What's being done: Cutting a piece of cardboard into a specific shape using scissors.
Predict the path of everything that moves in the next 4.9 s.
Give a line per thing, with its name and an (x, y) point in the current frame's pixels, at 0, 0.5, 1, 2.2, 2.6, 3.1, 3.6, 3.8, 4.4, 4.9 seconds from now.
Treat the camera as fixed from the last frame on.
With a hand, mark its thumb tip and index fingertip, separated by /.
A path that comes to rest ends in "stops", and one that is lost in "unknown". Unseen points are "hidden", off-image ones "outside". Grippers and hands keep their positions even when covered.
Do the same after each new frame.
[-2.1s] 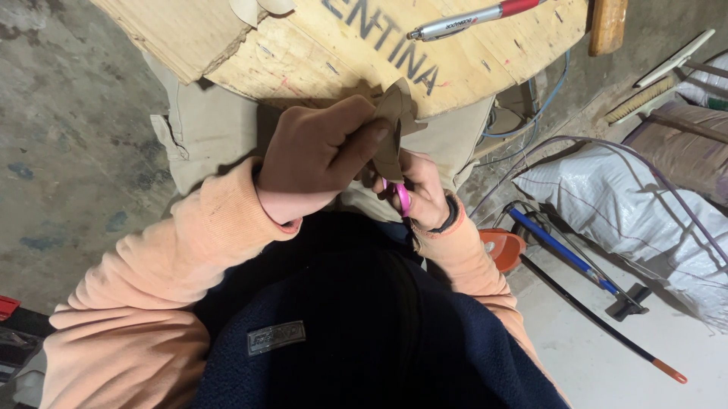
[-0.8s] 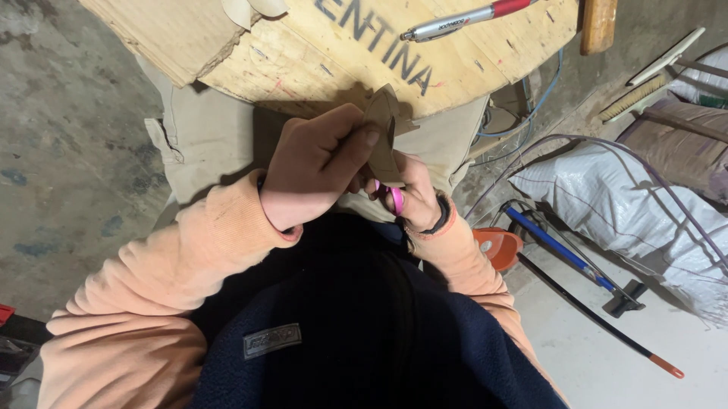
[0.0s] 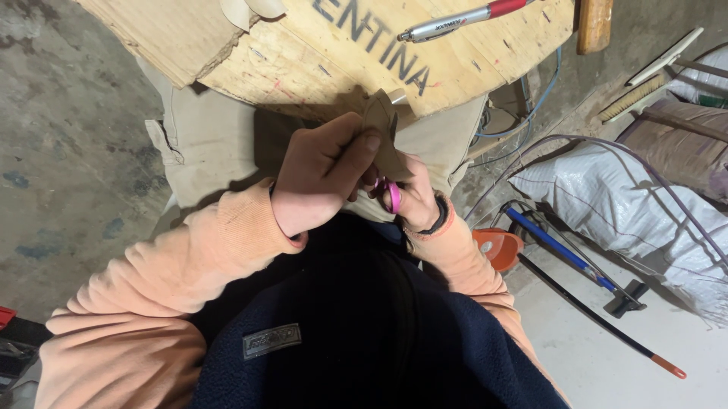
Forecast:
pink-handled scissors: (389, 186) (388, 183) (379, 171) (376, 166) (378, 166) (376, 166) (374, 164) stops
thin brown cardboard piece: (383, 134) (383, 137) (380, 128) (360, 147) (364, 150) (361, 150) (358, 155) stops
left hand: (373, 140)/(375, 158) (375, 147)/(379, 162) (371, 140)/(368, 158) (353, 139)/(357, 143) (356, 139)/(354, 149) (355, 142)/(351, 149) (354, 143)/(351, 148) (352, 145)/(351, 150) (354, 141)/(352, 152) (353, 150)/(352, 158)
right hand: (386, 195)/(373, 181) (387, 197)/(369, 179) (377, 186)/(370, 173) (377, 208)/(341, 165) (376, 202)/(346, 174) (367, 200)/(353, 172) stops

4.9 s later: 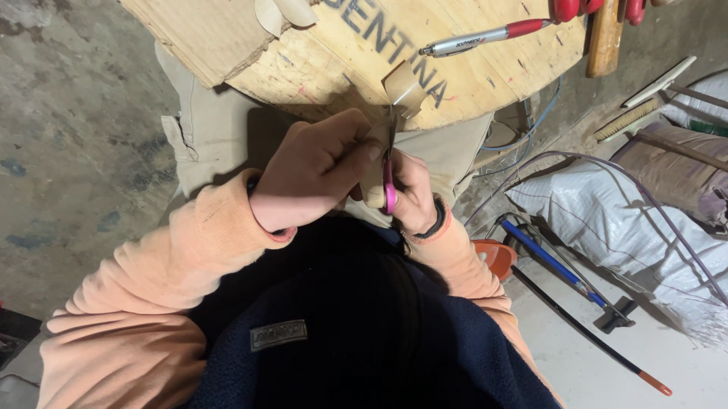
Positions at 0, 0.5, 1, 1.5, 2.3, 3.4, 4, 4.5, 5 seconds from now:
pink-handled scissors: (388, 161) (379, 156) (389, 164) (406, 173) (450, 185) (395, 178) (394, 174) stops
thin brown cardboard piece: (375, 157) (368, 153) (345, 153) (354, 150) (394, 153) (374, 135) (372, 140) (372, 140) (363, 127)
left hand: (374, 150)/(371, 157) (367, 137)/(363, 151) (342, 147)/(338, 154) (346, 173)/(337, 162) (375, 152)/(390, 133) (393, 138)/(389, 128) (389, 138)/(386, 129) (388, 140)/(384, 131) (383, 139)/(381, 130)
right hand: (378, 196)/(363, 178) (372, 189)/(359, 173) (385, 194)/(375, 182) (361, 176)/(395, 110) (403, 168)/(443, 131) (383, 169)/(381, 168) (378, 197)/(378, 171) (384, 200)/(377, 176) (389, 207)/(367, 158)

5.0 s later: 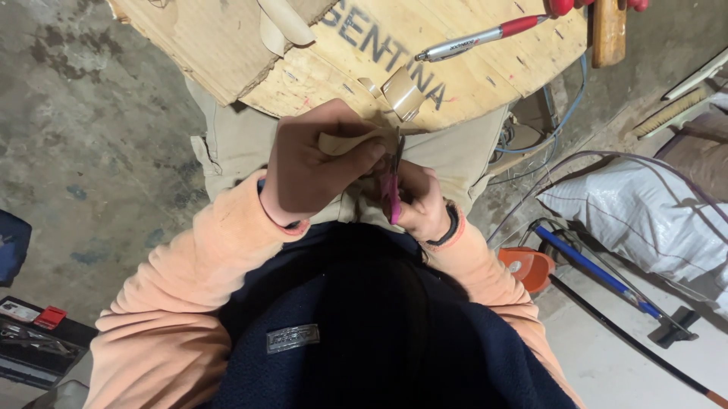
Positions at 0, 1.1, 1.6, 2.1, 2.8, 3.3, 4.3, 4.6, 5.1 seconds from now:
thin brown cardboard piece: (357, 140) (343, 128) (343, 124) (353, 126) (354, 130) (356, 131) (348, 132) (343, 128) (343, 119)
left hand: (376, 150)/(373, 142) (362, 147)/(353, 140) (357, 152)/(358, 142) (363, 154)/(364, 145) (361, 155)/(365, 143) (364, 159)/(362, 147) (352, 166)/(353, 149) (351, 162)/(364, 124) (346, 125)/(345, 107)
right hand: (389, 213)/(370, 169) (380, 212)/(378, 195) (378, 213)/(377, 199) (389, 214)/(377, 194) (385, 212)/(379, 199) (386, 215)/(378, 198) (374, 213)/(378, 201) stops

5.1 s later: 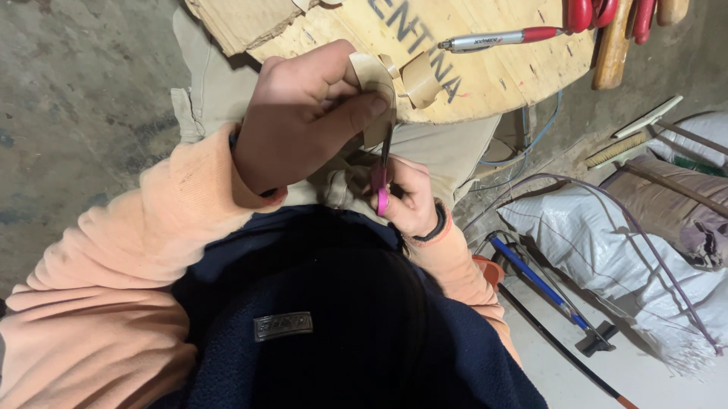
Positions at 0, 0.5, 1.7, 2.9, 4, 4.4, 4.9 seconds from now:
thin brown cardboard piece: (377, 93) (379, 94) (380, 110) (379, 118) (374, 130) stops
left hand: (378, 101)/(382, 81) (380, 100)/(369, 94) (381, 122)/(373, 115) (377, 135)/(375, 124) (361, 151)/(358, 139) (357, 155)/(354, 142) (348, 150)/(350, 145)

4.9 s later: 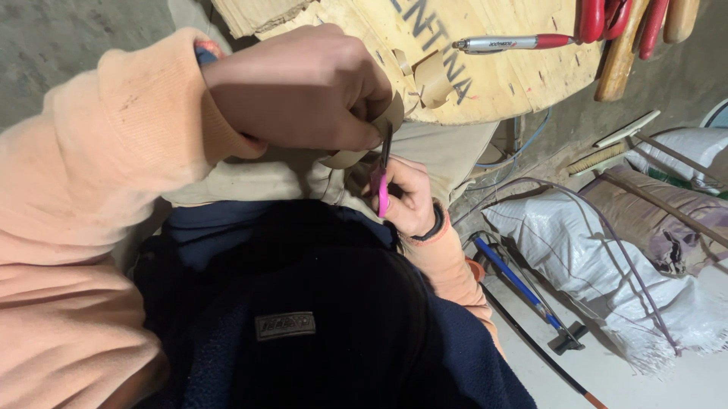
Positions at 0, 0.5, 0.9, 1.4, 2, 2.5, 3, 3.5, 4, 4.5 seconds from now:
pink-handled scissors: (382, 169) (381, 171) (381, 170) (380, 173) (380, 167) (434, 143) (409, 187) (437, 180) (415, 162) (368, 169)
thin brown cardboard piece: (388, 120) (385, 123) (387, 123) (346, 153) (345, 144) (341, 91) (359, 150) (391, 127) (392, 108) (390, 91)
left hand: (364, 139)/(365, 135) (366, 136)/(355, 126) (364, 135)/(356, 122) (365, 145)/(353, 131) (367, 137)/(363, 124) (332, 109)/(332, 89) (362, 163)/(362, 130) (373, 140)/(391, 99) (378, 114)/(395, 93) (370, 104)/(384, 76)
right hand: (374, 201)/(374, 192) (372, 203)/(376, 194) (371, 200)/(378, 194) (372, 206)/(373, 196) (371, 195)/(379, 192) (426, 187)/(387, 147) (366, 170)/(417, 125) (397, 158)/(451, 131) (382, 171)/(394, 129) (354, 196)/(360, 169)

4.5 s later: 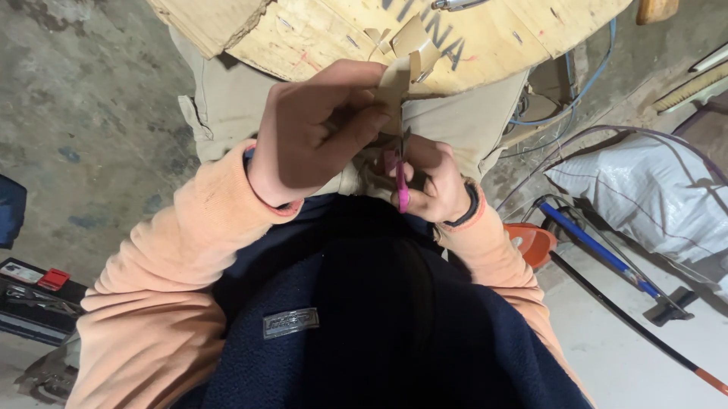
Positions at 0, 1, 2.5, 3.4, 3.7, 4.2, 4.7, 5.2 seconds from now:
thin brown cardboard piece: (392, 95) (397, 104) (393, 103) (399, 119) (395, 112) (394, 116) (389, 117) (382, 123)
left hand: (377, 112)/(382, 83) (376, 115)/(390, 92) (374, 123)/(381, 106) (380, 140)/(374, 152) (384, 137)/(403, 77) (383, 140)/(403, 75) (377, 142)/(396, 78) (373, 117)/(371, 126)
right hand: (390, 194)/(394, 167) (395, 201)/(389, 169) (394, 196)/(390, 178) (403, 194)/(389, 171) (408, 198)/(383, 161) (407, 196)/(387, 168) (398, 195)/(387, 172) (395, 197)/(387, 179)

